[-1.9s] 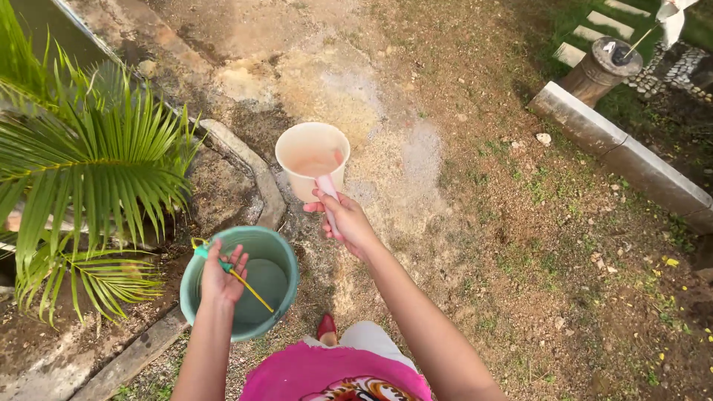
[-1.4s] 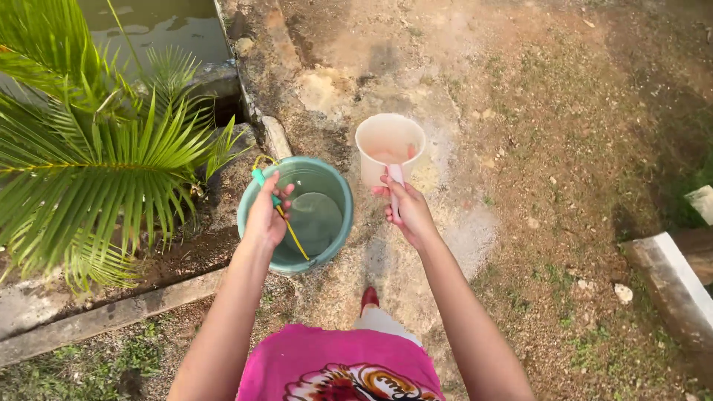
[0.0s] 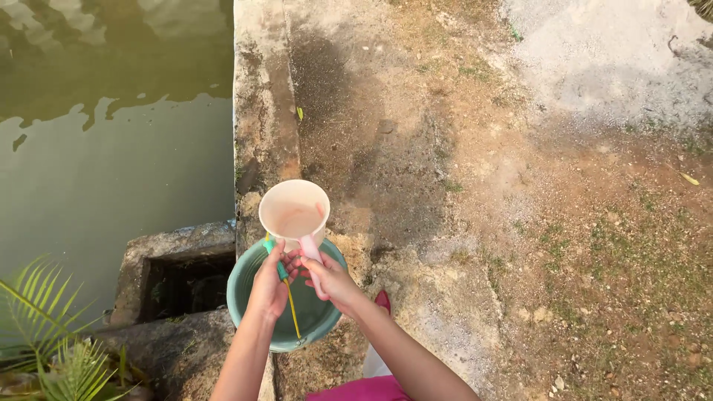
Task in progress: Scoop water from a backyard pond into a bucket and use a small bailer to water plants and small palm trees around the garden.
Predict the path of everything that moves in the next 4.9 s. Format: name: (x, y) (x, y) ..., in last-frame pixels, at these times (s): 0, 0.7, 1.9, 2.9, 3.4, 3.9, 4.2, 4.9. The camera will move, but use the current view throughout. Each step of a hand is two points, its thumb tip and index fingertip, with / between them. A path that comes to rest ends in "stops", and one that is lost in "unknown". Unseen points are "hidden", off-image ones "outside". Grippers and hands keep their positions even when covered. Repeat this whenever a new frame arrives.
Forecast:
green bucket with yellow handle: (287, 296) (374, 95) outside outside outside outside outside outside
translucent bailer with pink handle: (295, 215) (386, 26) outside outside outside outside outside outside
left hand: (279, 243)/(288, 250) (372, 58)/(376, 64) outside outside outside outside outside outside
right hand: (307, 260)/(299, 255) (389, 54)/(382, 56) outside outside outside outside outside outside

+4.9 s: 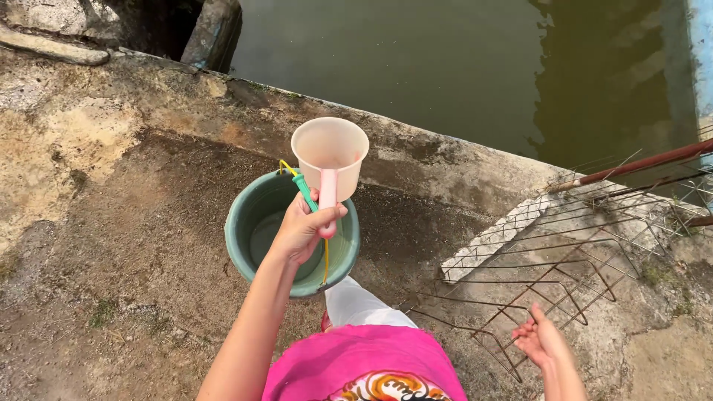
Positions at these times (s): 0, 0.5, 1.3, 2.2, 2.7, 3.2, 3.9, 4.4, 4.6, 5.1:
green bucket with yellow handle: (290, 234) (226, 81) outside outside outside outside (193, 19) stops
translucent bailer with pink handle: (330, 156) (217, 17) outside outside outside (285, 58) (241, 29) (222, 17) (220, 18) (213, 12)
rusty wire mesh gate: (563, 265) (464, 118) (420, 2) hidden hidden hidden hidden hidden hidden hidden
left hand: (340, 210)/(325, 195) (238, 72)/(219, 67) outside outside outside outside (183, 3)/(186, 10) (190, 3)/(193, 10) (195, 1)/(195, 8) (196, 0)/(194, 8)
right hand: (535, 305)/(531, 321) (469, 126)/(462, 138) outside outside outside (275, 76)/(283, 74) (243, 45)/(241, 46) (222, 30)/(221, 26) stops

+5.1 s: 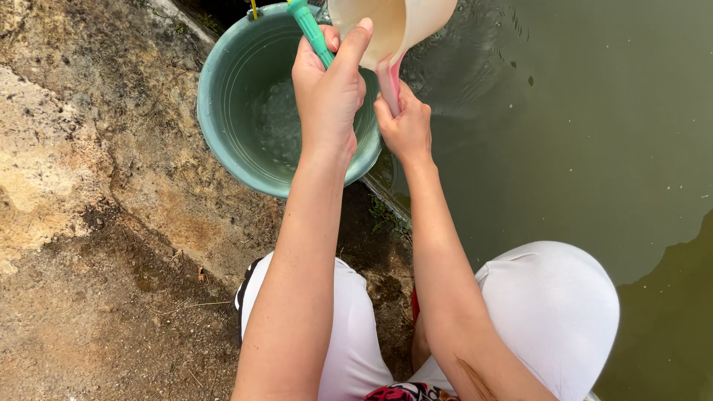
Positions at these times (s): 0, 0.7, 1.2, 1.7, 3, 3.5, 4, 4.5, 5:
translucent bailer with pink handle: (392, 25) outside outside outside (435, 78) (416, 18) (396, 13) (385, 12) (447, 66)
left hand: (360, 24)/(335, 48) (347, 10)/(327, 46) (343, 5)/(328, 45) (345, 3)/(328, 49) (350, 15)/(326, 52) (375, 26)/(345, 49) (378, 29)/(346, 48) (374, 33)/(341, 50) (344, 30)/(318, 61)
right hand: (380, 98)/(383, 83) (375, 101)/(378, 77) (375, 104)/(377, 76) (384, 77)/(399, 50) (409, 123)/(403, 114) (394, 97)/(395, 77) (383, 99)/(387, 82) (377, 102)/(380, 87) (425, 104)/(419, 100)

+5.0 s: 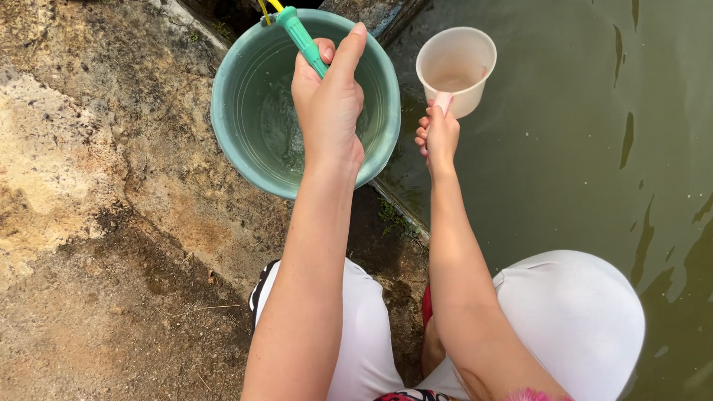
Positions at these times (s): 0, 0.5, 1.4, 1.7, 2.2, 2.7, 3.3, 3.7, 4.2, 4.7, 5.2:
green bucket with yellow handle: (303, 104) (305, 88) (295, 124) (276, 131) hidden hidden hidden hidden hidden hidden hidden
translucent bailer with pink handle: (456, 69) (423, 156) outside outside hidden hidden hidden hidden hidden hidden hidden
left hand: (353, 31)/(327, 62) (359, 33)/(334, 58) (280, 42)/(282, 84) (250, 59)/(250, 109) unknown
right hand: (433, 108)/(427, 103) (397, 182)/(401, 187) (431, 59)/(420, 46) outside unknown

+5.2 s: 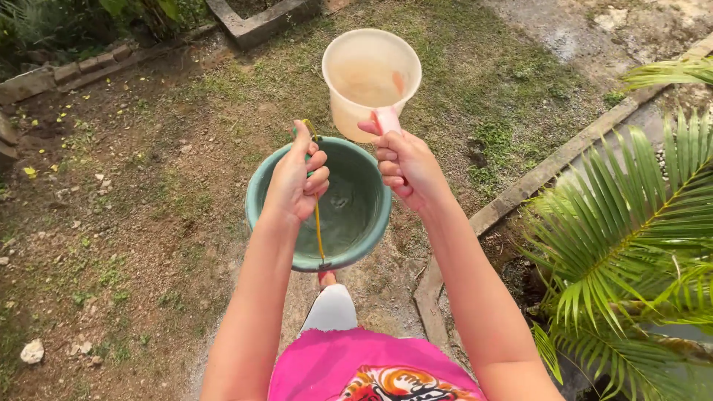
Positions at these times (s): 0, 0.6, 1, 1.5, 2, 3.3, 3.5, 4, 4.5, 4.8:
green bucket with yellow handle: (321, 204) (395, 2) outside outside outside outside outside outside outside outside
translucent bailer with pink handle: (370, 80) outside outside outside outside outside outside outside outside outside
left hand: (295, 122)/(312, 149) outside outside outside outside outside outside outside outside outside
right hand: (382, 134)/(363, 123) outside outside outside outside outside outside outside outside outside

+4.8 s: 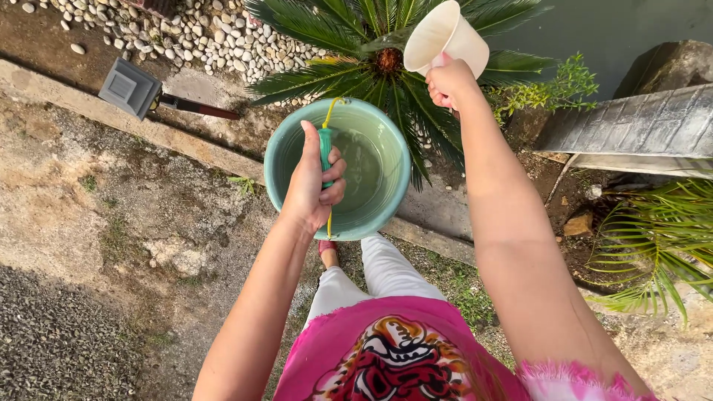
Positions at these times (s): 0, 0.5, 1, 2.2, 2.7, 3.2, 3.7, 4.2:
green bucket with yellow handle: (339, 168) (338, 140) (336, 136) (364, 139) (366, 170) (341, 152) (322, 146) (334, 159)
translucent bailer with pink handle: (447, 43) (502, 45) (481, 22) (363, 121) (362, 164) (406, 123) (477, 81) (513, 11)
left hand: (302, 122)/(332, 160) (287, 84)/(323, 125) (288, 70)/(324, 112) (331, 51)/(357, 109) (350, 91)/(365, 138) (308, 83)/(330, 124) (280, 87)/(307, 128) (288, 109)/(318, 146)
right hand: (431, 81)/(430, 79) (474, 87)/(467, 79) (472, 55)/(487, 37) (372, 179)/(379, 158) (342, 197)/(349, 209) (427, 192)/(414, 174) (455, 119)/(456, 102) (475, 49)/(472, 52)

